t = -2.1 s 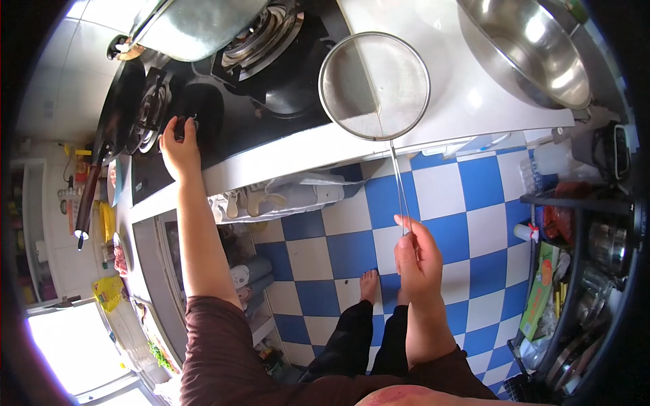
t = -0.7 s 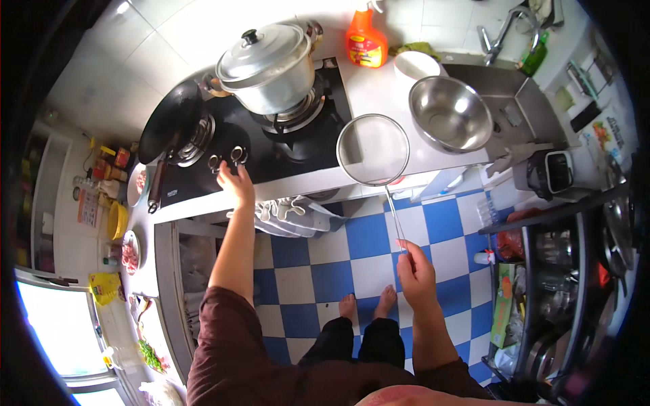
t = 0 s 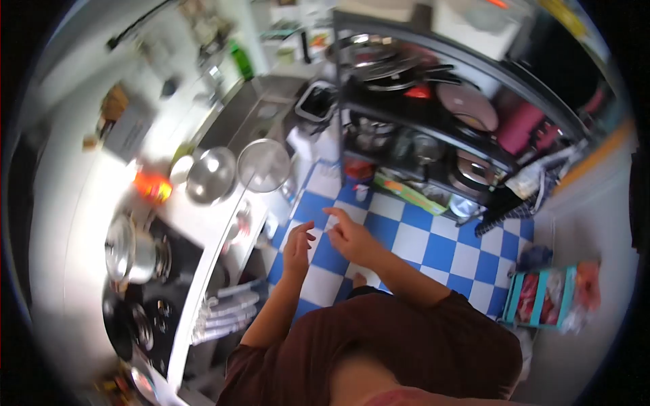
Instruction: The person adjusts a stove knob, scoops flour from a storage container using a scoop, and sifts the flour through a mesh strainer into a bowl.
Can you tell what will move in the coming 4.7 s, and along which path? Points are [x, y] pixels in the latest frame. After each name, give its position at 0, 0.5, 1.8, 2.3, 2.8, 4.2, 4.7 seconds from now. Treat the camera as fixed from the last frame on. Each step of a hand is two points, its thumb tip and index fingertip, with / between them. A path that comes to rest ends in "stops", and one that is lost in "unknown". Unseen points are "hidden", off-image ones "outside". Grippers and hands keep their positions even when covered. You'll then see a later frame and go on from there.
metal mesh strainer: [264, 165] [333, 71] hidden hidden hidden hidden hidden
pale green plastic scoop: hidden [477, 17] [477, 17] [475, 21] outside outside [428, 67]
left hand: [305, 234]/[310, 224] [370, 135]/[372, 136] outside outside outside outside [353, 12]/[362, 22]
right hand: [330, 234]/[326, 212] [411, 149]/[408, 125] outside [495, 9]/[499, 8] outside/[509, 4] [552, 18]/[552, 27] [489, 82]/[480, 76]

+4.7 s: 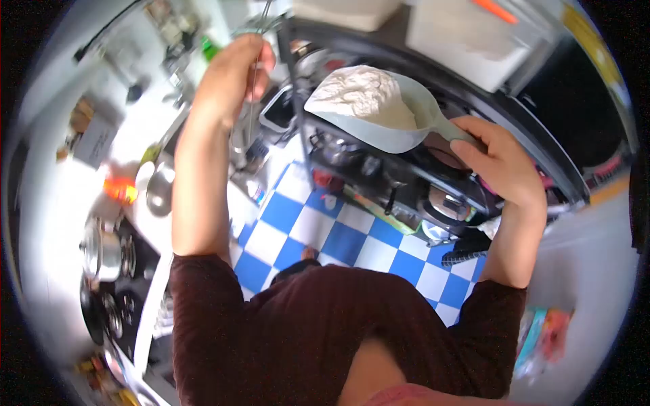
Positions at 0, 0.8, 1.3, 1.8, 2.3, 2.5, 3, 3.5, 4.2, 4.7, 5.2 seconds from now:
pale green plastic scoop: [374, 109] [175, 173] [169, 174] [168, 171] [166, 169] stops
left hand: [257, 41]/[270, 55] [172, 217]/[179, 220] [173, 217]/[180, 219] [175, 213]/[181, 215] stops
right hand: [456, 147]/[447, 132] [186, 162]/[188, 156] [171, 155]/[174, 152] [171, 150]/[174, 149] [170, 147]/[172, 145] [170, 146]/[171, 144] [169, 146]/[171, 143] stops

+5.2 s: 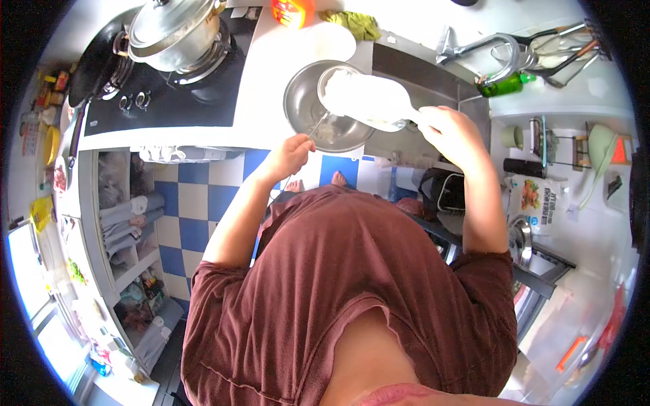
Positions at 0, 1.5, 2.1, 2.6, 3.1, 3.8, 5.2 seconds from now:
metal mesh strainer: [336, 88] [335, 91] [324, 92] [335, 97] [338, 94] [342, 89] [350, 89]
pale green plastic scoop: [376, 101] [380, 102] [370, 107] [366, 97] [340, 90] [322, 97] [329, 101]
left hand: [309, 143]/[312, 152] [307, 145]/[310, 154] [296, 147]/[299, 157] [315, 150]/[316, 151] [336, 143]/[336, 142] [338, 150]/[328, 159] [335, 157]/[339, 154]
right hand: [425, 126]/[425, 120] [427, 128]/[430, 124] [415, 152]/[419, 137] [389, 152]/[392, 142] [357, 145]/[352, 139] [345, 156]/[349, 146] [341, 133]/[332, 132]

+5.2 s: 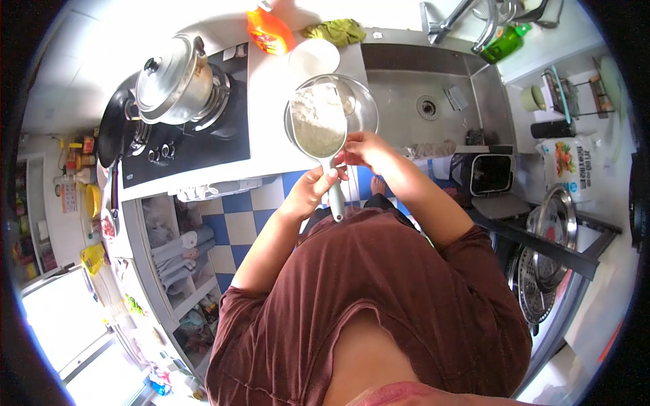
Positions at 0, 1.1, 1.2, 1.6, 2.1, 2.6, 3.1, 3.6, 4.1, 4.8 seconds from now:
metal mesh strainer: [337, 101] [344, 110] [346, 108] [344, 113] [345, 119] [343, 116] [341, 112] [340, 109] [342, 105] [341, 116]
pale green plastic scoop: [318, 120] [289, 109] [288, 109] [288, 110] [291, 111] stops
left hand: [335, 171]/[343, 166] [285, 153]/[302, 161] [285, 153]/[301, 161] [285, 153]/[301, 162] [287, 154]/[303, 163] [288, 156]/[303, 166] [283, 158]/[298, 168] stops
right hand: [343, 144]/[336, 146] [387, 140]/[384, 131] [387, 140]/[384, 131] [387, 144]/[385, 142] [387, 148]/[377, 137] stops

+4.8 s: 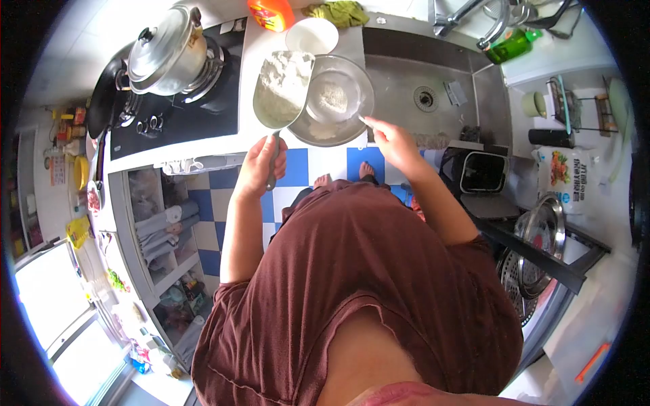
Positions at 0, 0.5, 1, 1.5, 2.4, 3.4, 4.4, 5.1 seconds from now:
pale green plastic scoop: [282, 90] [286, 92] [287, 90] [287, 89] [305, 99] [310, 92] [303, 88] [301, 92]
left hand: [270, 135]/[284, 149] [271, 136]/[285, 149] [269, 135]/[282, 149] [269, 134]/[280, 148] [271, 111]/[261, 125] [277, 94]/[259, 108] [271, 91]/[253, 105] [269, 96]/[251, 109]
right hand: [375, 132]/[367, 118] [376, 132]/[369, 120] [375, 133]/[366, 121] [375, 130]/[367, 118] [368, 125]/[358, 115] stops

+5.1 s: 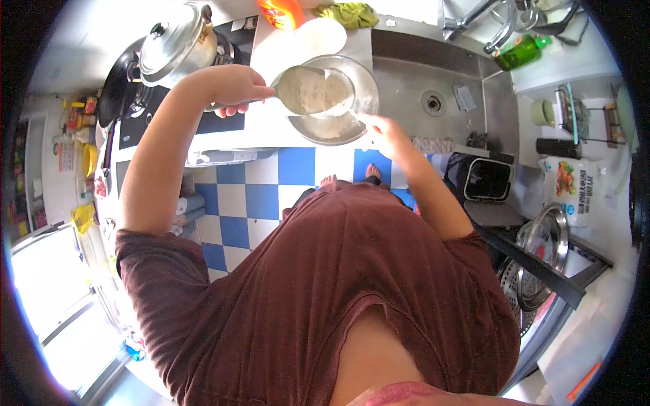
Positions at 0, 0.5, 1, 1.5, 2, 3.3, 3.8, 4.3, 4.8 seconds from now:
pale green plastic scoop: [304, 89] [305, 86] [305, 84] [305, 83] [305, 84] [290, 85] stops
left hand: [272, 92]/[255, 104] [276, 88]/[259, 98] [277, 86]/[260, 94] [275, 85]/[259, 91] [275, 86]/[258, 92] [255, 99]/[241, 114] stops

